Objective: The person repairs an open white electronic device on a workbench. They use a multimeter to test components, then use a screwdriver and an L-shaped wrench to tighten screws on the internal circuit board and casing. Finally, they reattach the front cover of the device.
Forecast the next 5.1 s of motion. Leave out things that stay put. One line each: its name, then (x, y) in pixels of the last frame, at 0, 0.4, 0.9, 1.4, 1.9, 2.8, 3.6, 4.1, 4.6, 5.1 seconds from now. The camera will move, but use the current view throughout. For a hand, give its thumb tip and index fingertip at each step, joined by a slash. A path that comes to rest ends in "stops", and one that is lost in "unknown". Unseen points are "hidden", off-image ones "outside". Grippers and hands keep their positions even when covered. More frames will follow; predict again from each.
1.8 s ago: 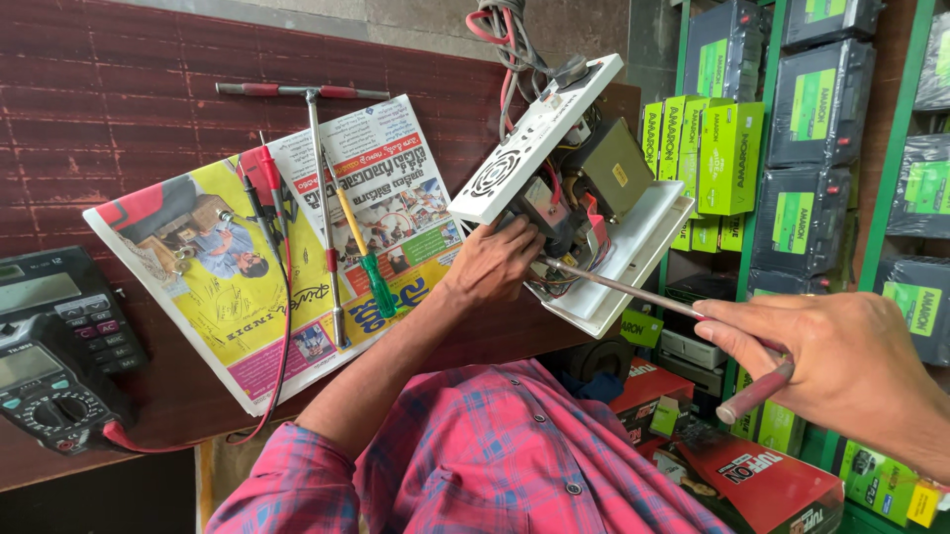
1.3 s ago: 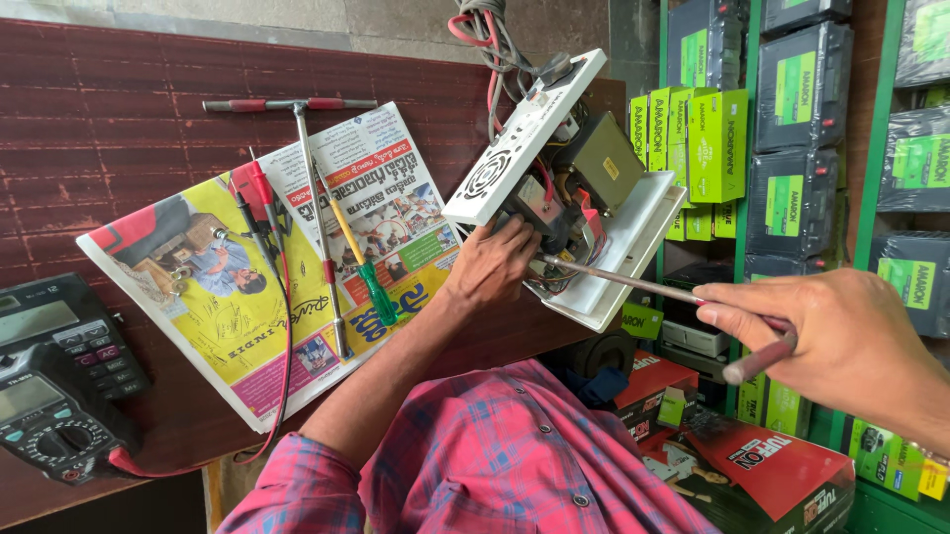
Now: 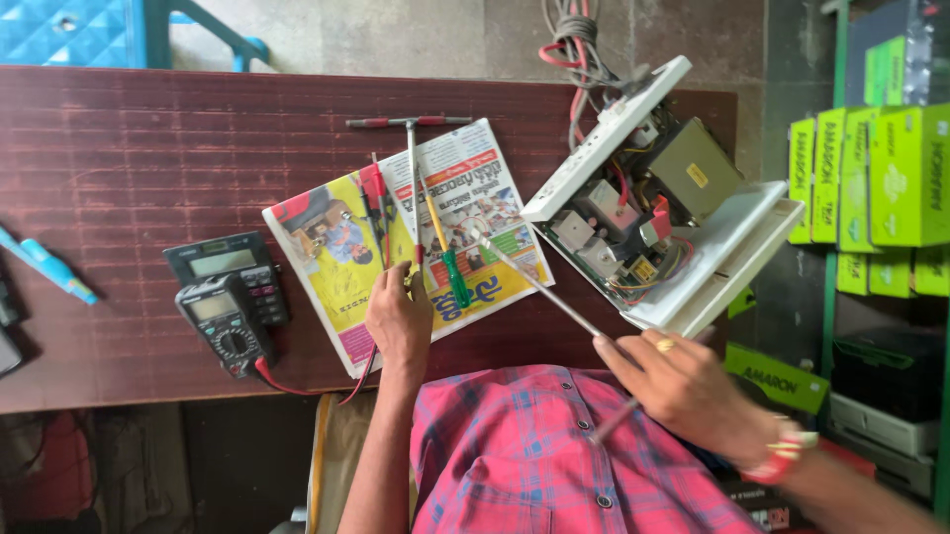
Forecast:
T-handle socket wrench with red grips: (572, 314) (535, 263) (520, 268) (507, 260) stops
small metal bolt: (344, 217) (344, 217) (351, 216) (521, 307) (505, 316) (465, 294) (507, 310) (520, 311) (508, 314) (501, 328)
left hand: (415, 273)/(407, 263) (368, 261)/(359, 248) (359, 222)/(356, 214) (508, 310)/(515, 295) (500, 326)/(499, 312) (459, 303)/(462, 288) (504, 316)/(502, 299) (512, 315)/(515, 303) (498, 320)/(505, 312) (497, 326)/(503, 323)
right hand: (635, 376)/(608, 337) (569, 337)/(559, 297) (553, 360)/(540, 312) (537, 334)/(536, 306) (514, 332)/(514, 317) (488, 300)/(482, 289) (520, 320)/(517, 306) (532, 324)/(528, 307) (516, 325)/(517, 314) (512, 335)/(507, 323)

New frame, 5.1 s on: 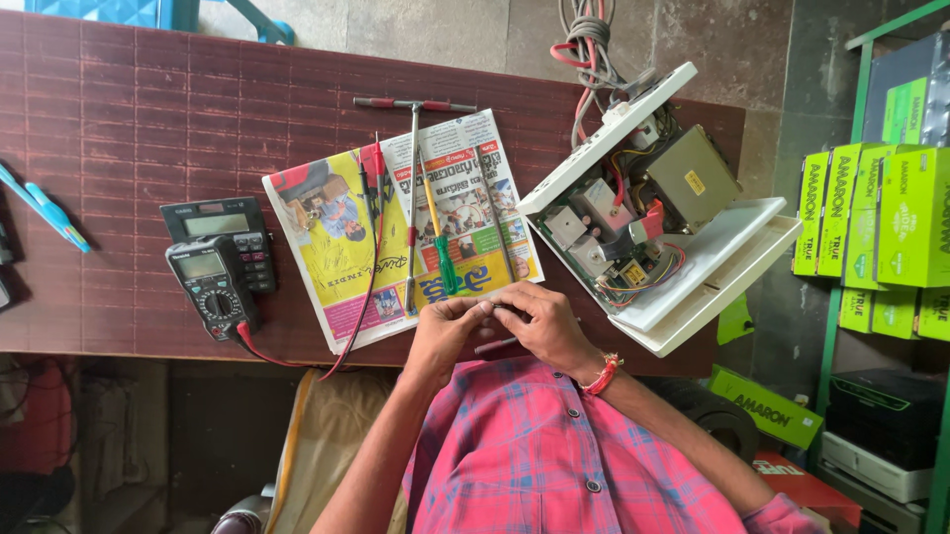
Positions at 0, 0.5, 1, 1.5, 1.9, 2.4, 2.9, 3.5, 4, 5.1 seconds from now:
small metal bolt: (488, 307) (484, 306) (490, 302) (506, 306) (602, 303) (628, 238) (605, 238) hidden hidden hidden
left hand: (485, 304)/(491, 303) (485, 301)/(491, 305) (489, 306)/(491, 305) (502, 309)/(501, 304) (603, 307)/(594, 298) (617, 264)/(603, 230) (605, 260)/(599, 232) (566, 259)/(534, 221) (563, 238)/(547, 222) (563, 239)/(549, 219)
right hand: (497, 311)/(493, 298) (490, 309)/(489, 300) (497, 310)/(496, 298) (513, 320)/(508, 305) (613, 312)/(615, 294) (633, 245)/(633, 228) (616, 250)/(609, 231) (568, 237)/(571, 228) stops

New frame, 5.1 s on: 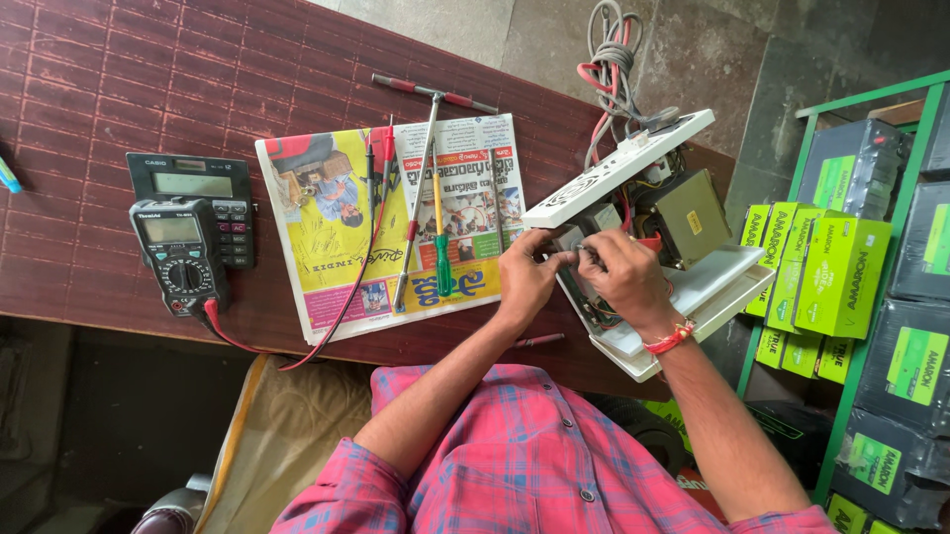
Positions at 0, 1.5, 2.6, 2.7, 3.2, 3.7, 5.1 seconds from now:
right hand: (585, 251)/(590, 243) (583, 257)/(585, 245) (559, 236)/(580, 240) (558, 232)/(577, 231) (570, 235)/(569, 225) (570, 246)/(572, 241) (572, 257)/(572, 245)

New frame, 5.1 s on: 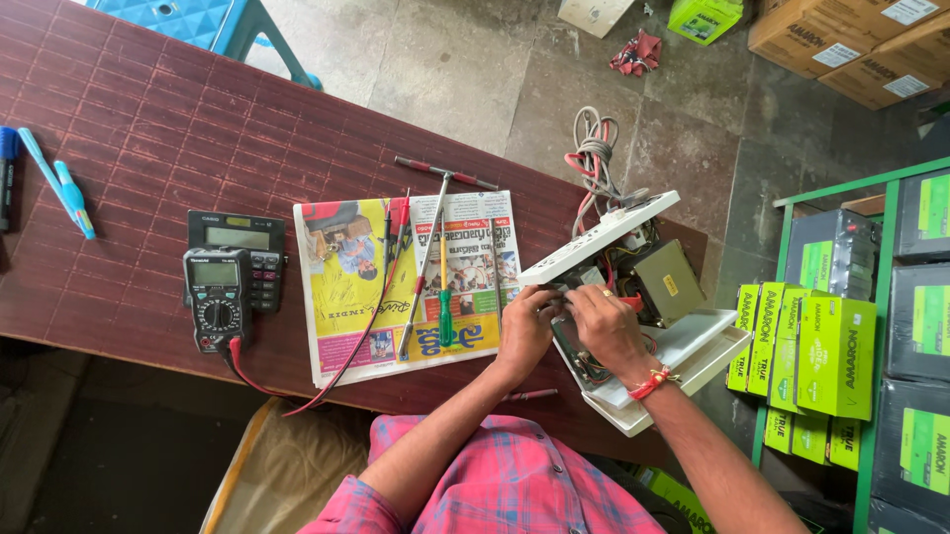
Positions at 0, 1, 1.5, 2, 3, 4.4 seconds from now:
T-handle socket wrench with red grips: (500, 301) (500, 301) (500, 301) (504, 321) (496, 325) (718, 334)
left hand: (555, 307)/(559, 293) (552, 309)/(558, 294) (536, 314)/(545, 298) (506, 334)/(507, 329) (495, 350)/(506, 341) (642, 312)/(659, 301)
right hand: (573, 307)/(572, 296) (577, 307)/(571, 300) (573, 316)/(588, 310) (626, 389)/(629, 377) (663, 408)/(666, 397) (754, 343)/(758, 327)

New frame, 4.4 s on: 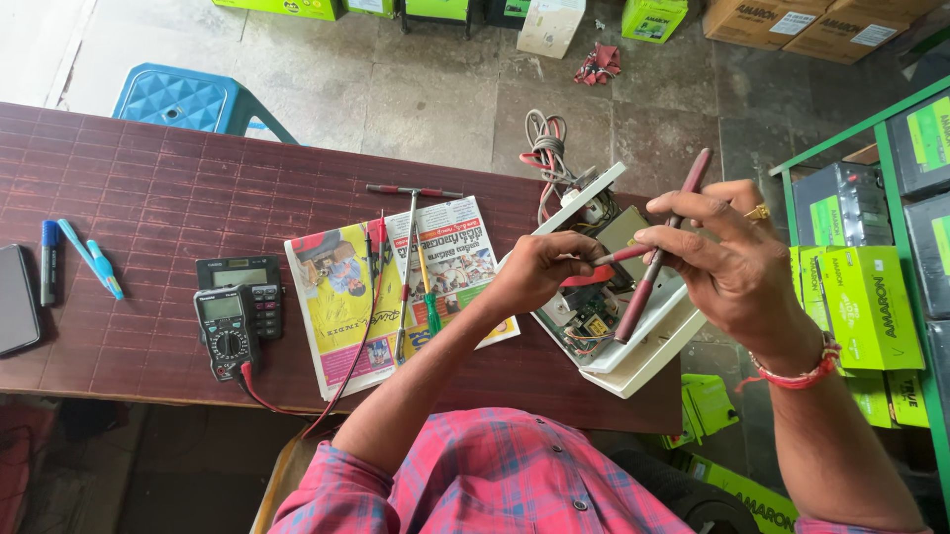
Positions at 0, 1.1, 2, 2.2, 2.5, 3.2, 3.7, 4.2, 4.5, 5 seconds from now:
T-handle socket wrench with red grips: (623, 255) (625, 247) (607, 239) (623, 246) (643, 248) (636, 244) (644, 240) (656, 262) (648, 252) (659, 252)
left hand: (587, 267)/(598, 254) (608, 260)/(624, 240) (608, 255)/(600, 235) (613, 252)/(612, 247) (626, 251)/(629, 253) (636, 226)/(642, 242) (624, 225)/(632, 251) (638, 258)/(639, 275) (636, 275)/(631, 266) (651, 257)/(649, 267)
right hand: (656, 255)/(640, 233) (679, 220)/(674, 190) (811, 271)/(801, 264) (792, 297)/(784, 292) (780, 317)/(778, 304) (818, 312)/(812, 300) (805, 311)/(796, 306) (807, 301)/(799, 296) (808, 301)/(799, 296) (796, 273)/(797, 251)

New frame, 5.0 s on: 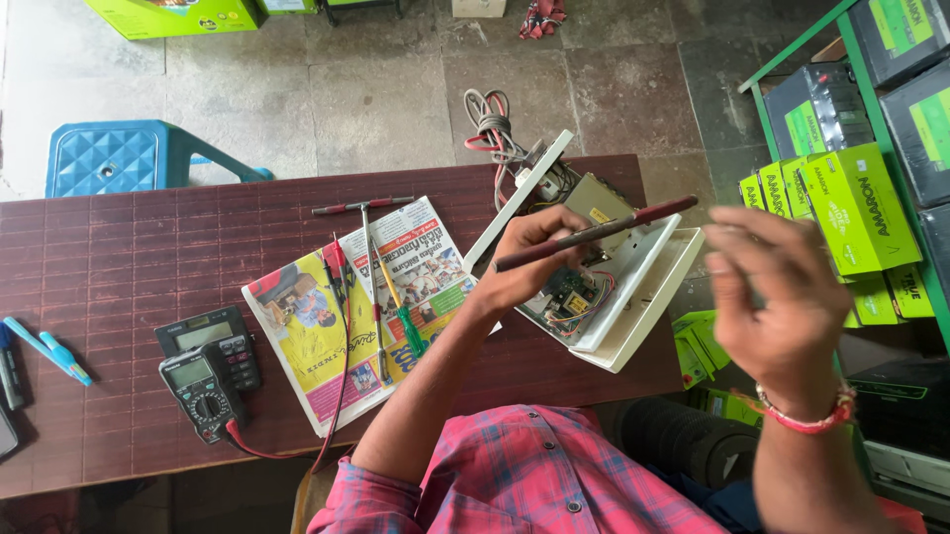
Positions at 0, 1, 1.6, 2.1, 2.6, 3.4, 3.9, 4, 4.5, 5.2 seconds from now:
T-handle socket wrench with red grips: (582, 240) (581, 263) (543, 248) (523, 252) (544, 261) (541, 253) (503, 289) (454, 304) (450, 299) (420, 290)
green-handled screwdriver: (399, 304) (399, 304) (399, 304) (399, 304) (399, 304) (399, 304) (399, 304) (383, 306) (399, 304) (517, 328)
left hand: (583, 240)/(587, 248) (525, 251)/(536, 233) (505, 290)/(491, 256) (507, 297)/(500, 250) (505, 293)/(507, 261) (505, 294)/(510, 263) (445, 303)/(439, 293) (419, 314)/(404, 311) (417, 319)/(401, 324) (498, 334)/(500, 330)
right hand: (722, 243)/(716, 222) (617, 249)/(593, 217) (577, 275)/(540, 204) (601, 247)/(527, 231) (617, 265)/(575, 246) (545, 242)/(554, 260) (615, 350)/(584, 316) (553, 374)/(501, 344) (476, 372)/(461, 342) (558, 355)/(555, 333)

